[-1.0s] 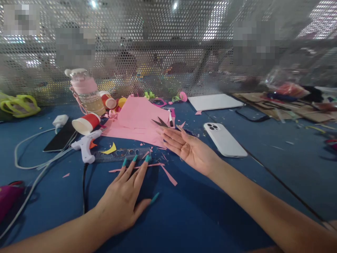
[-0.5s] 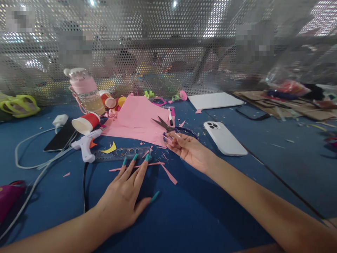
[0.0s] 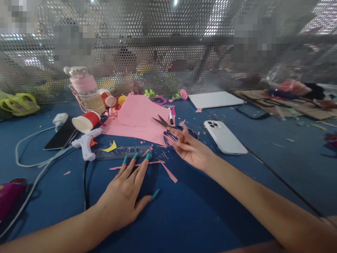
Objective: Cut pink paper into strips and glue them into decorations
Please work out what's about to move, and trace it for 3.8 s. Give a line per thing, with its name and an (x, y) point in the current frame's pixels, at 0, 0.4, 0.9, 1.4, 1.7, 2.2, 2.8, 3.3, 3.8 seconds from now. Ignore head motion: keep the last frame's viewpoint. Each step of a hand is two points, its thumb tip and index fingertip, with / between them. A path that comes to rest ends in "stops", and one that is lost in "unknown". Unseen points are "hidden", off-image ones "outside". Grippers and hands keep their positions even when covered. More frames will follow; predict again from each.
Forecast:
left hand: (150, 191)/(151, 159) (148, 192)/(150, 160) (149, 191)/(150, 161) (149, 191)/(151, 162) (149, 191)/(152, 161) (148, 192)/(151, 161) (150, 196)/(148, 165) stops
right hand: (178, 131)/(173, 129) (176, 134)/(167, 130) (173, 138)/(168, 128) (176, 129)/(177, 135) (183, 122)/(195, 143) (179, 126)/(178, 128) (158, 124)/(173, 135) (156, 122)/(157, 123) (168, 105)/(148, 114)

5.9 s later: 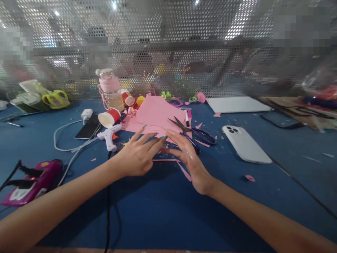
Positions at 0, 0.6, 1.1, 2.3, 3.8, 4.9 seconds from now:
left hand: (153, 154)/(165, 141) (159, 156)/(155, 158) (155, 150)/(152, 154) (141, 133)/(142, 134) (172, 196)/(164, 155) (168, 196)/(167, 159)
right hand: (191, 155)/(174, 133) (194, 149)/(171, 138) (200, 134)/(173, 135) (209, 125)/(189, 126) (175, 174)/(172, 144) (173, 181)/(171, 146)

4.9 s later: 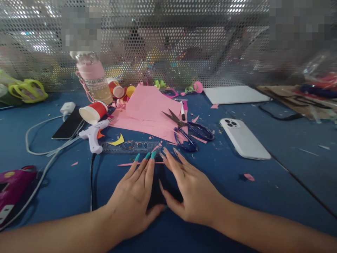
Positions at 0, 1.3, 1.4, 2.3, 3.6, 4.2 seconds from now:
blue-handled scissors: (185, 126) (185, 126) (185, 126) (185, 126) (184, 128) (193, 111)
long thin pink paper strip: (143, 163) (152, 173) (153, 174) (143, 176) (138, 158) (127, 125)
left hand: (160, 204)/(160, 162) (152, 175)/(145, 162) (150, 175)/(144, 168) (152, 166)/(144, 178) (149, 162)/(139, 160) (125, 134)/(125, 133)
right hand: (166, 188)/(164, 148) (176, 179)/(171, 149) (179, 169)/(174, 144) (157, 145)/(160, 147) (185, 142)/(192, 129) (182, 125)/(177, 125)

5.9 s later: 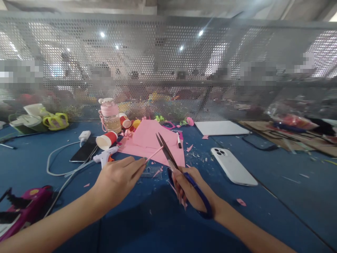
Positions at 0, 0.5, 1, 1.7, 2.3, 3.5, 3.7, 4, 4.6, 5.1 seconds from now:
blue-handled scissors: (176, 169) (176, 169) (176, 169) (181, 160) (181, 158) (178, 165) (176, 166) (175, 169) (174, 173) (175, 173)
long thin pink paper strip: (147, 160) (146, 160) (146, 160) (143, 156) (142, 156) (146, 168) (148, 176) (151, 180) (151, 181) (155, 187)
left hand: (144, 165)/(146, 161) (145, 164)/(146, 162) (145, 164)/(145, 162) (142, 157)/(142, 159) (140, 158)/(141, 164) (153, 173)/(148, 172) (157, 181)/(153, 175) (162, 188)/(154, 181) (163, 188)/(150, 183) (169, 193)/(152, 188)
right hand: (171, 167)/(175, 185) (167, 167)/(174, 187) (167, 167)/(174, 186) (169, 160)/(175, 175) (169, 167)/(175, 166) (171, 164)/(180, 171) (170, 165)/(179, 170) (168, 167)/(178, 175) (168, 171)/(177, 181) (169, 172)/(176, 180)

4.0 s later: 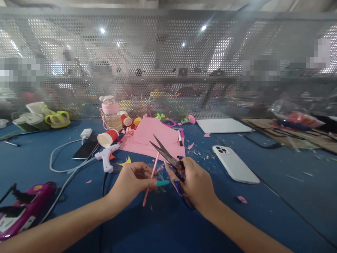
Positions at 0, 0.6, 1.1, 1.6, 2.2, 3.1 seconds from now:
blue-handled scissors: (176, 166) (175, 170) (177, 170) (184, 162) (182, 164) (194, 154)
long thin pink paper strip: (152, 177) (152, 178) (156, 183) (149, 166) (144, 161) (142, 158)
left hand: (163, 185)/(154, 178) (163, 185)/(151, 179) (170, 190)/(153, 184) (156, 170)/(153, 169) (149, 163)/(151, 161) (150, 162)/(142, 158)
right hand: (169, 164)/(178, 172) (169, 168)/(178, 178) (170, 169)/(177, 177) (173, 161)/(182, 169) (175, 163)/(182, 177) (192, 160)/(202, 157)

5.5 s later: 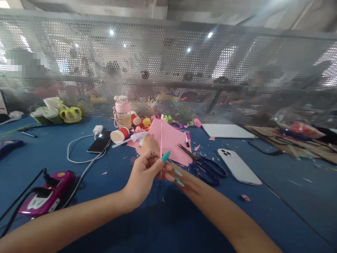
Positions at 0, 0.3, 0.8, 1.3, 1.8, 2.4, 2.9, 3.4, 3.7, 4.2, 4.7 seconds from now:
long thin pink paper strip: (161, 148) (158, 145) (158, 153) (160, 155) stops
white hot glue gun: hidden (183, 133) (193, 153) (191, 157) (191, 156) (191, 156) (189, 157) (192, 157) (192, 156) (189, 158) (193, 155)
left hand: (174, 157)/(165, 161) (167, 155)/(160, 157) (163, 160)/(156, 161) (163, 162)/(159, 163) stops

